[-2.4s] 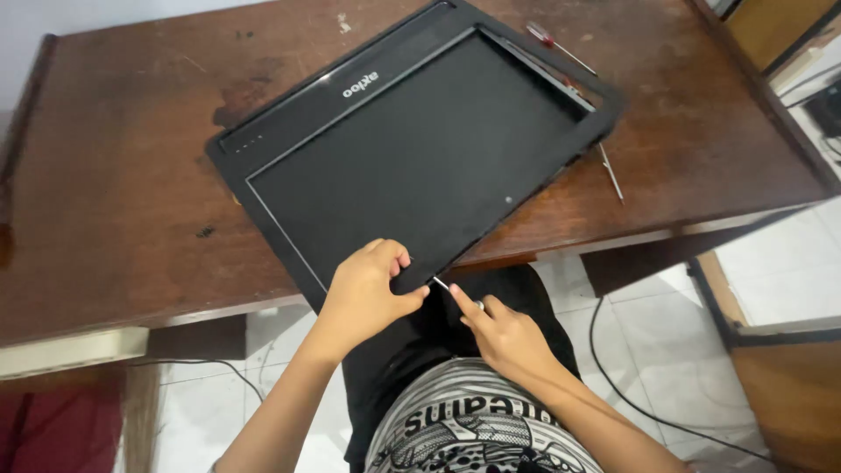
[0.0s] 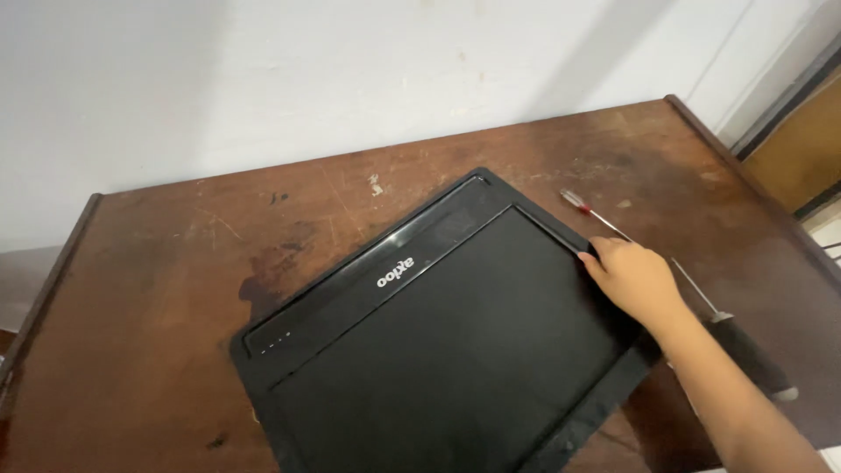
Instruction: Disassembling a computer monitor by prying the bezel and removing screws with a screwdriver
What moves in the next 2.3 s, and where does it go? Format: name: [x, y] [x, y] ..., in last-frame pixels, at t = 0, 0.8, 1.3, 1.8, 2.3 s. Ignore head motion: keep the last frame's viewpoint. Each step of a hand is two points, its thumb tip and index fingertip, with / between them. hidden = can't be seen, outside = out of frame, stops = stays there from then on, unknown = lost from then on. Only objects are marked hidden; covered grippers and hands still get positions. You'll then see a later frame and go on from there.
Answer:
black Axioo monitor bezel: [396, 273] [383, 263] [392, 248] [389, 258] [394, 265]
right hand: [582, 254]/[591, 242] [584, 237]/[605, 248] [602, 245]/[607, 228] [584, 250]/[586, 238] [586, 256]/[587, 232]

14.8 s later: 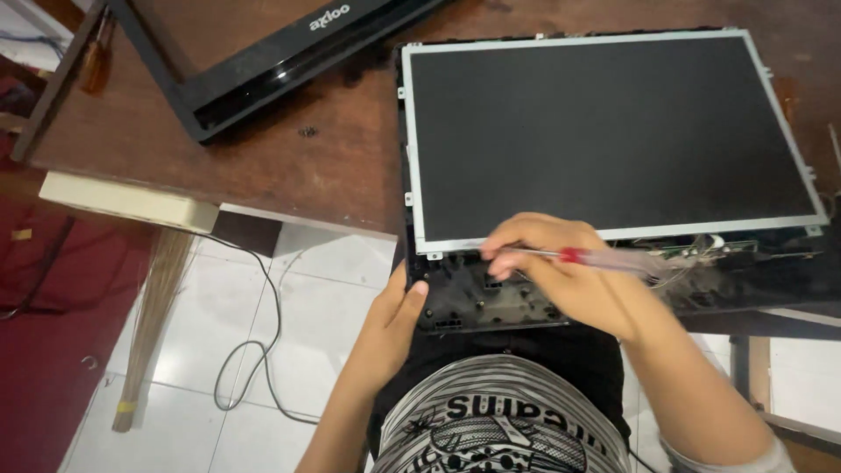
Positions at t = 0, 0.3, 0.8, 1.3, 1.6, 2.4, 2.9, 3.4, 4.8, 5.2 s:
screwdriver with clear and red handle: [573, 256] [484, 209] [481, 214] [460, 235] [447, 245] [459, 242] [454, 245] [442, 226] [444, 252] [443, 220]
left hand: [421, 283]/[428, 251] [423, 295]/[437, 274] [425, 297]/[439, 272] [413, 283]/[391, 216] [446, 245]/[462, 224] [472, 256]/[450, 236] [450, 258]/[453, 238] [447, 258]/[440, 244] [452, 259]/[441, 262] [443, 259]/[439, 250]
right hand: [499, 252]/[485, 254] [451, 238]/[449, 255] [457, 241]/[449, 260] [459, 257]/[438, 273] [461, 257]/[460, 270] [447, 258]/[455, 274] [447, 261]/[449, 258] [434, 263]/[434, 263] [434, 271]/[431, 270] [434, 261]/[432, 267]

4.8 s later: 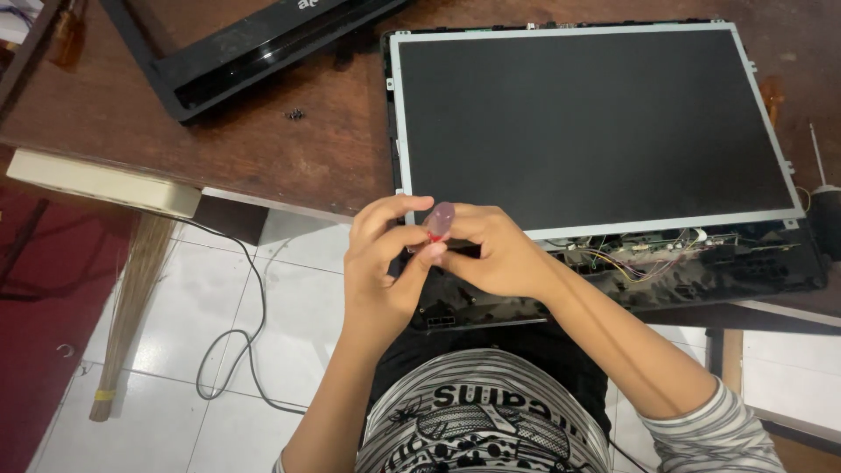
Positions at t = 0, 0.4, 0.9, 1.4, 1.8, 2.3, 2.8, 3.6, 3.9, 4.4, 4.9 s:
screwdriver with clear and red handle: [436, 234] [435, 202] [438, 230] [434, 224] [430, 225] [440, 207] [426, 231] [468, 177] [474, 164] [492, 157] [484, 168]
left hand: [443, 240]/[433, 244] [435, 240]/[431, 231] [442, 245]/[427, 239] [436, 242]/[431, 236] [437, 243]/[426, 240] [436, 235]/[431, 232] [433, 241]/[436, 231] [411, 246]/[418, 233] [426, 254]/[422, 236] [385, 228]/[384, 225] [303, 168]/[309, 163]
right hand: [425, 253]/[422, 251] [426, 243]/[424, 249] [426, 251]/[418, 251] [426, 250]/[421, 249] [424, 244]/[417, 253] [426, 246]/[425, 247] [436, 242]/[419, 248] [428, 232]/[435, 238] [427, 229]/[428, 230] [431, 221]/[434, 226] [432, 227]/[447, 236]

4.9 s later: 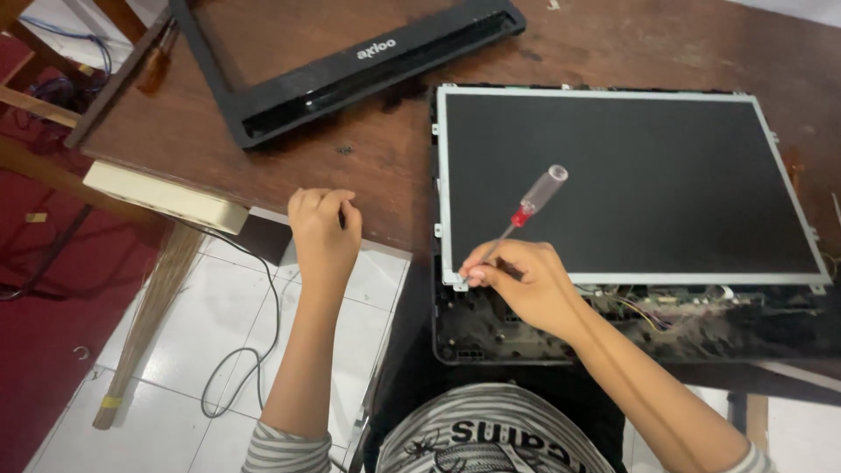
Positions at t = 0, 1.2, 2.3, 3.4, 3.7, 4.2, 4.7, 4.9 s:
monitor body with LCD panel: [624, 215] [624, 215] [636, 241] stops
screwdriver with clear and red handle: [520, 217] [517, 240] [507, 220] [457, 225] [457, 246] [475, 257] [472, 247] [465, 250]
left hand: [346, 202]/[352, 198] [342, 208]/[348, 197] [469, 328]/[438, 282] [499, 237]/[487, 209] [464, 247]/[473, 209] [503, 271]/[496, 250] [491, 262]/[484, 230] [480, 260]/[496, 261]
right hand: [466, 268]/[480, 277] [470, 292]/[468, 298] [462, 258]/[454, 268] [464, 275]/[459, 287] [453, 275]/[455, 287] [448, 289]/[464, 297] [460, 275]/[467, 288] [458, 279]/[458, 287]

